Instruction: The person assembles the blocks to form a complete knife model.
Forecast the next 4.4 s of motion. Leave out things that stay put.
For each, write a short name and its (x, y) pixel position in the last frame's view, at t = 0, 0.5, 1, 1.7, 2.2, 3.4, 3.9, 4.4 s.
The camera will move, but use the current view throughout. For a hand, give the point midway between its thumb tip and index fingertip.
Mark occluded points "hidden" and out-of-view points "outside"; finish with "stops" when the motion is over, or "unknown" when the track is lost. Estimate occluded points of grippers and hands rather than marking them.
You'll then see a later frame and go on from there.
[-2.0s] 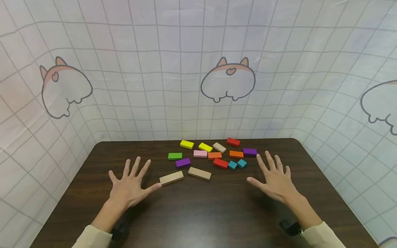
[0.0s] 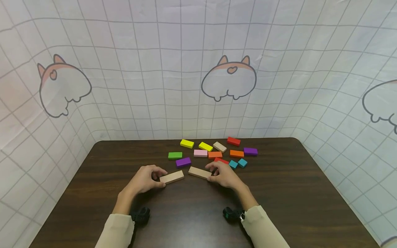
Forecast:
red block: (221, 162) (221, 162) (221, 162) (221, 162) (221, 162) (221, 162) (220, 164) (222, 175)
right hand: (206, 172) (208, 173) (207, 172) (203, 173) (203, 172) (222, 161) (221, 163) (224, 173)

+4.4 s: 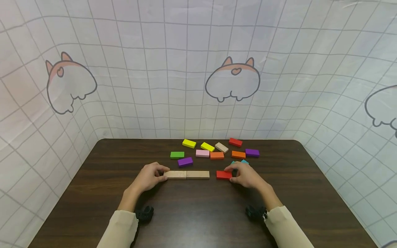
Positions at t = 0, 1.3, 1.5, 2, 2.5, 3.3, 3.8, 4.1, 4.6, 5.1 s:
purple block: (252, 152) (252, 152) (252, 152) (252, 152) (252, 152) (252, 152) (253, 154) (255, 155) (257, 163) (248, 177)
right hand: (226, 173) (219, 172) (220, 172) (229, 164) (248, 155) (252, 151) (252, 153) (255, 154) (256, 162) (246, 174)

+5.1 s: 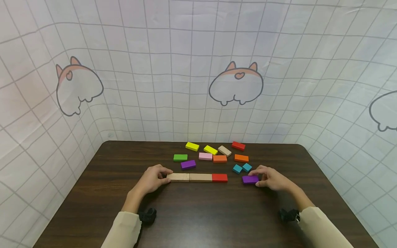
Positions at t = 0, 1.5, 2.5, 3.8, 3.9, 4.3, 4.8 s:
purple block: (251, 180) (236, 177) stops
orange block: (241, 158) (241, 158) (241, 158) (241, 158) (242, 158) (243, 157) (256, 162)
right hand: (249, 177) (235, 176) (241, 163) (242, 156) (241, 156) (243, 155) (256, 160)

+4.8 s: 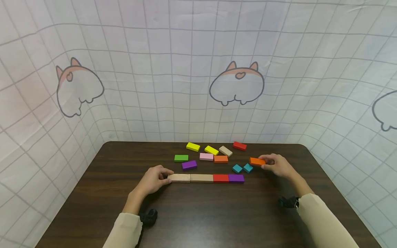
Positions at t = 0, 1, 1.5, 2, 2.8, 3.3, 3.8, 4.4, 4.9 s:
orange block: (257, 162) (256, 178) (251, 178) stops
light orange block: (221, 158) (221, 158) (221, 158) (221, 158) (221, 158) (221, 158) (221, 159) (223, 159) (228, 173)
right hand: (257, 161) (255, 176) (250, 176) (250, 176) (245, 163) (226, 159) (222, 157) (224, 158) (230, 172)

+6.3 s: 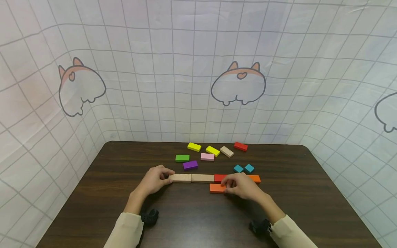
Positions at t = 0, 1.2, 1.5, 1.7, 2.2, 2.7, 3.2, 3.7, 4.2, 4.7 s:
light orange block: (218, 188) (208, 186) stops
right hand: (221, 186) (211, 184) (211, 183) (211, 183) (211, 183) (212, 172) (210, 157) (208, 157) (208, 159) (213, 162)

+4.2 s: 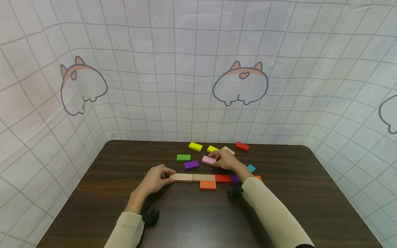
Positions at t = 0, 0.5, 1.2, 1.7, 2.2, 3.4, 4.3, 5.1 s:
pink block: (209, 161) (214, 163) (225, 178) (227, 188) (226, 188) stops
right hand: (210, 159) (214, 162) (226, 176) (228, 185) (227, 185) (225, 184) (225, 184) (228, 154)

